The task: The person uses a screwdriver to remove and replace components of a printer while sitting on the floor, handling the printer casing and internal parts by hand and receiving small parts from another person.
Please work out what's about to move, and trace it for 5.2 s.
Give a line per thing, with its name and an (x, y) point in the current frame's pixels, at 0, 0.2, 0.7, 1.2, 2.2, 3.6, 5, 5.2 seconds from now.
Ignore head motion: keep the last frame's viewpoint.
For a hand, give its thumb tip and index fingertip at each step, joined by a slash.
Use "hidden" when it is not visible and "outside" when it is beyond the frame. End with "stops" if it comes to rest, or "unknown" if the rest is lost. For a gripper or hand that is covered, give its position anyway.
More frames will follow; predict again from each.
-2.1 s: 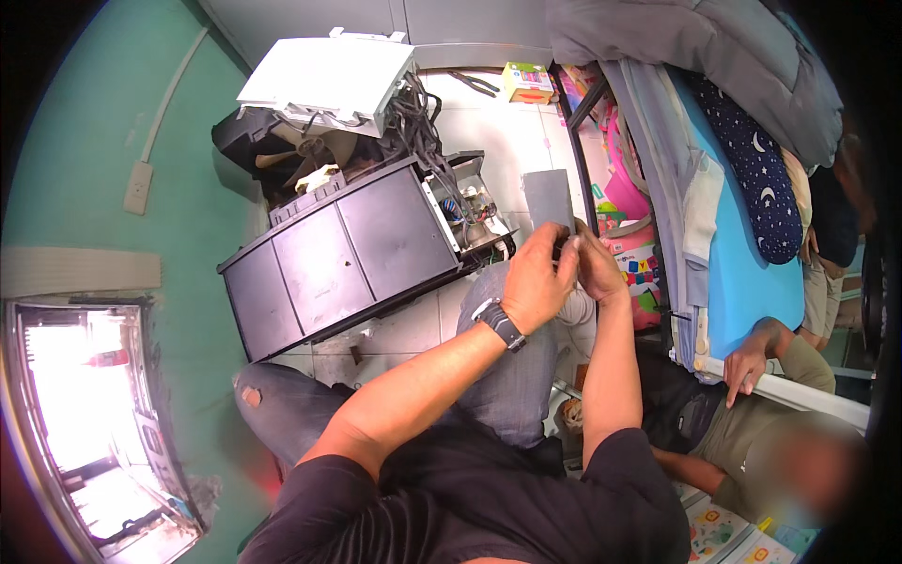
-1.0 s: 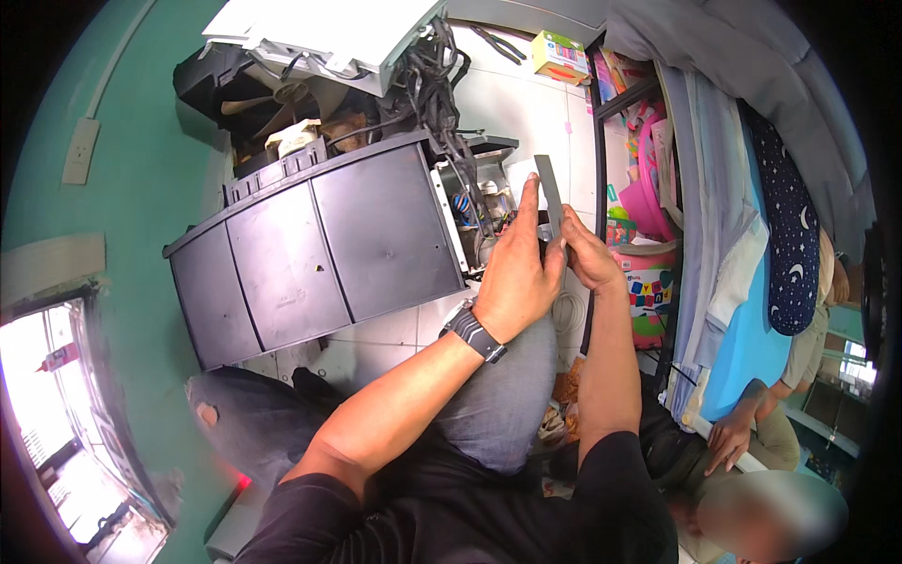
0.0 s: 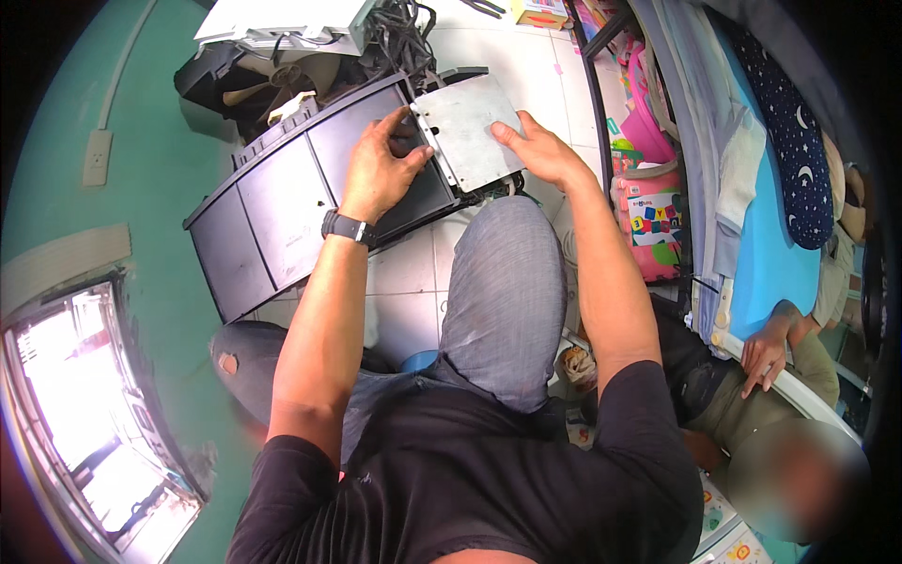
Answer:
left hand: (424, 150)/(408, 112) (423, 139)/(412, 113) (422, 101)/(421, 83) (424, 95)/(422, 73) (412, 102)/(417, 80) (428, 120)/(424, 83) (428, 92)/(432, 77) (430, 93)/(431, 76)
right hand: (489, 127)/(523, 115) (504, 122)/(531, 122) (503, 123)/(529, 115) (506, 123)/(530, 118) (497, 127)/(525, 120) (480, 113)/(511, 118) (451, 126)/(450, 90) (450, 123)/(447, 87)

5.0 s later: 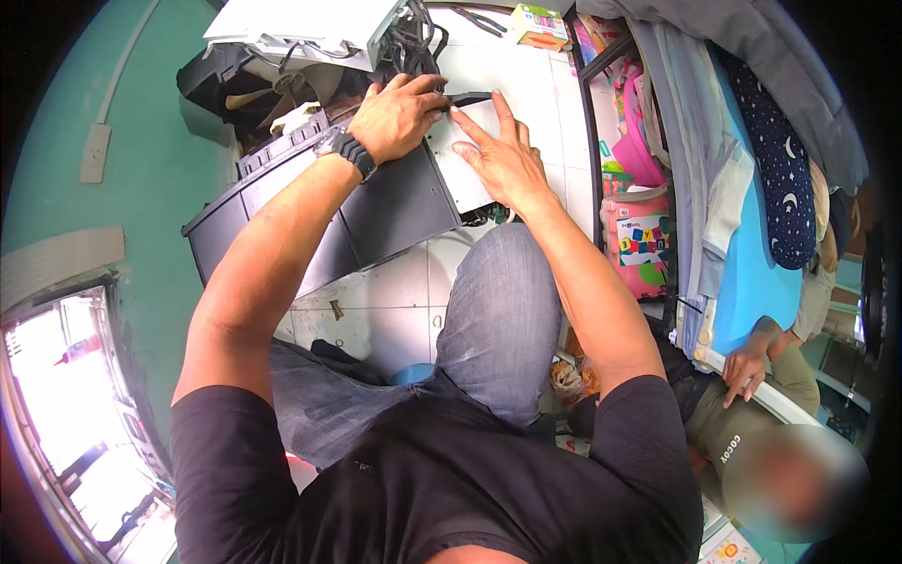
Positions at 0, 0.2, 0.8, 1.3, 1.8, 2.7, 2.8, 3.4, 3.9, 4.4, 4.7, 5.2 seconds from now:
gray metal cover plate: (465, 158) (464, 166) (469, 165) (467, 162) (468, 159) (478, 160) (461, 158) (497, 155) (503, 135) (507, 148) (464, 144) (473, 154)
left hand: (438, 115)/(442, 100) (440, 116)/(441, 98) (439, 115)/(450, 90) (439, 104)/(433, 91) (442, 104)/(431, 91) (430, 108)/(418, 96) (433, 110)/(417, 97) (215, 392)/(202, 383) (155, 463)/(152, 461) (148, 442)/(147, 441) (142, 476)/(138, 474) (361, 201)/(356, 193)
right hand: (458, 150)/(459, 114) (457, 147)/(456, 111) (459, 154)/(459, 112) (459, 152)/(458, 109) (458, 152)/(441, 113) (456, 146)/(440, 113) (457, 146)/(442, 112) (487, 126)/(476, 86) (498, 113)/(490, 79) (511, 119)/(512, 89) (458, 133)/(461, 96) (456, 138)/(476, 101)

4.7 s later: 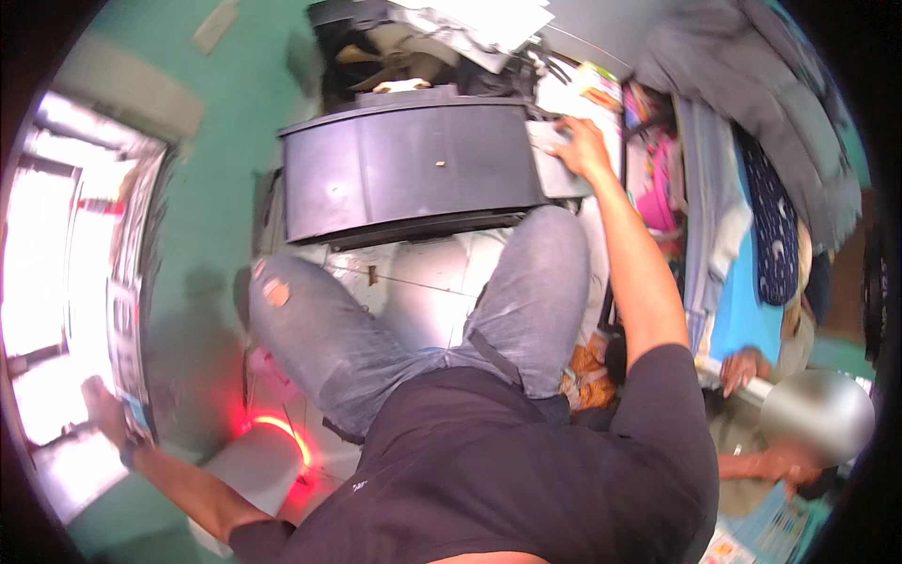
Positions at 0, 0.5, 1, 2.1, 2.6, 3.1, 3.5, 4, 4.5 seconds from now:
gray metal cover plate: (557, 161) (563, 170) (561, 172) (555, 169) (575, 170) stops
blue and black screwdriver: hidden hidden hidden hidden (592, 297) (554, 288) (590, 272) (678, 232) (622, 103)
left hand: (96, 373)/(92, 369) (491, 163)/(487, 156) (538, 143)/(538, 137) (535, 142)/(534, 133) (524, 130)/(522, 121) (523, 134)/(523, 127) (525, 139)/(526, 133) (534, 144)/(536, 140) (533, 142)/(537, 136)
right hand: (551, 151)/(562, 126) (549, 154)/(570, 134) (547, 154)/(569, 136) (542, 151)/(567, 135) (603, 222)/(607, 216) (523, 298)/(542, 303) (501, 321)/(504, 324) (663, 233)/(703, 211) (597, 101)/(636, 62)

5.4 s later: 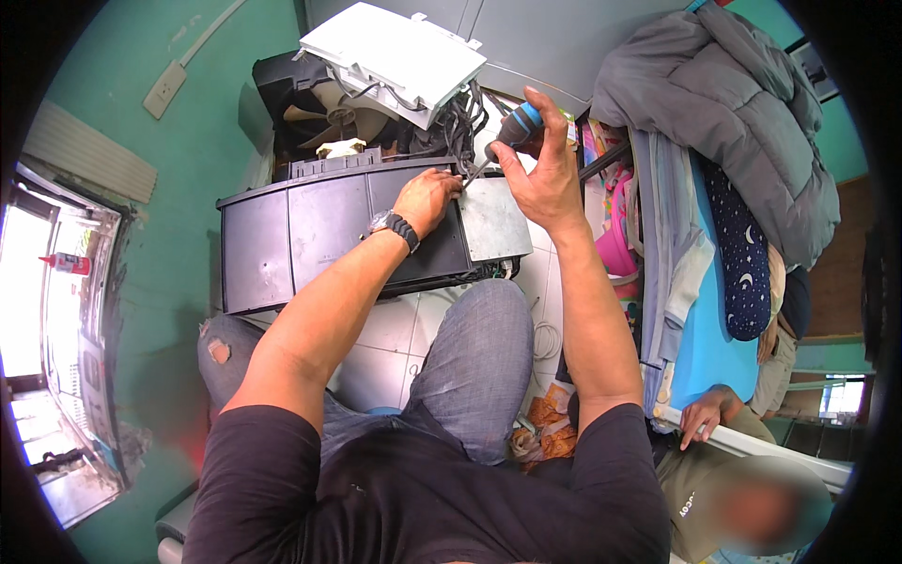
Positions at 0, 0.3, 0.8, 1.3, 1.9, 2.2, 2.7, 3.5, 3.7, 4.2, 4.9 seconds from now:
blue and black screwdriver: (498, 147) (495, 151) (489, 153) (491, 146) (494, 151) (484, 141) (514, 151) (524, 144) (501, 144) stops
left hand: (454, 193)/(456, 188) (453, 195)/(457, 187) (454, 194)/(458, 189) (453, 193)/(459, 188) (454, 193)/(459, 188) (446, 189)/(455, 181) (440, 219)/(441, 189) (100, 402)/(96, 392) (91, 408)/(88, 403) (79, 413)/(77, 412) (100, 401)/(97, 397)
right hand: (495, 150)/(527, 93) (494, 153)/(525, 99) (493, 158)/(504, 103) (490, 126)/(523, 88) (500, 124)/(525, 92) (481, 114)/(517, 82) (537, 111)/(551, 82) (560, 109)/(564, 84) (531, 107)/(536, 77) (531, 102)/(537, 69) (531, 111)/(532, 65)

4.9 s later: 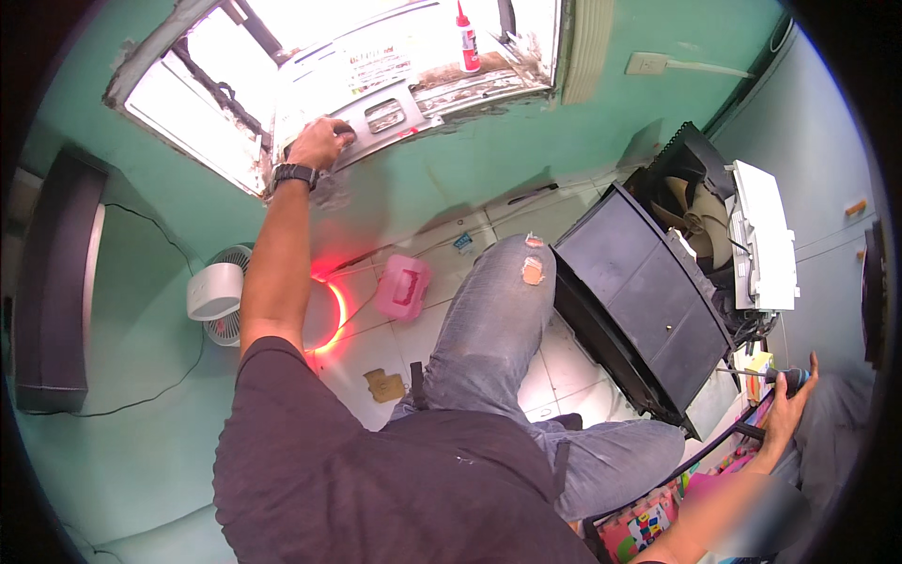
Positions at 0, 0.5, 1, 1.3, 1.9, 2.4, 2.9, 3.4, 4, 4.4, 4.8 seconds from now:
blue and black screwdriver: (769, 375) (767, 372) (771, 376) (787, 386) (716, 436) (709, 476) (721, 463) (727, 445) (735, 452) (755, 464) (740, 482)
left hand: (347, 136)/(345, 130) (342, 121)/(337, 118) (421, 129)/(418, 122) (525, 180)/(528, 161) (628, 413)/(643, 402) (632, 434)/(645, 428) (655, 310)/(657, 308) (656, 320)/(663, 315) (361, 118)/(356, 112) (566, 228)/(569, 215) (666, 424)/(672, 421)
right hand: (789, 373)/(812, 352) (786, 375)/(812, 350) (787, 374)/(817, 358) (801, 388)/(828, 381) (734, 448)/(786, 434) (716, 488)/(761, 485) (731, 478)/(768, 481) (743, 461)/(775, 461) (750, 471)/(781, 473) (759, 474)/(798, 480) (739, 492)/(780, 492)

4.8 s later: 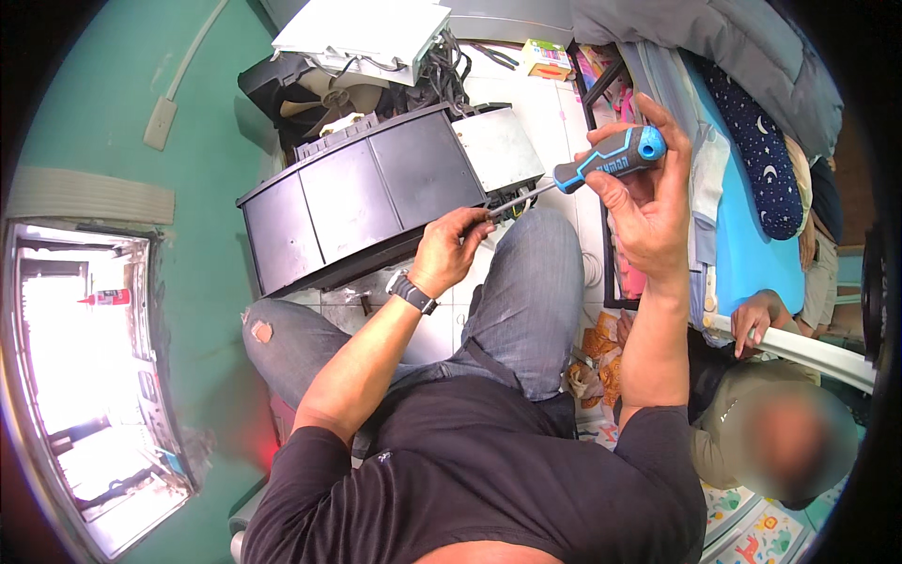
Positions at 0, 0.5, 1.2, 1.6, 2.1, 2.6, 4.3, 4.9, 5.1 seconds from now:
blue and black screwdriver: (571, 175) (557, 174) (507, 128) (509, 129) (507, 134) (503, 130) (515, 128) stops
left hand: (484, 227)/(485, 217) (484, 225)/(484, 214) (473, 182)/(478, 178) (472, 180)/(477, 176) (492, 170)/(492, 160) (505, 165)/(495, 155) (477, 207)/(482, 181) (470, 214)/(471, 190) (470, 212)/(471, 190)
right hand: (587, 178)/(634, 101) (573, 182)/(598, 102) (507, 124)/(504, 57) (504, 126)/(511, 64) (502, 112)/(520, 73) (505, 120)/(511, 70) (513, 115)/(519, 71) (516, 110)/(519, 51) (518, 101)/(532, 46)

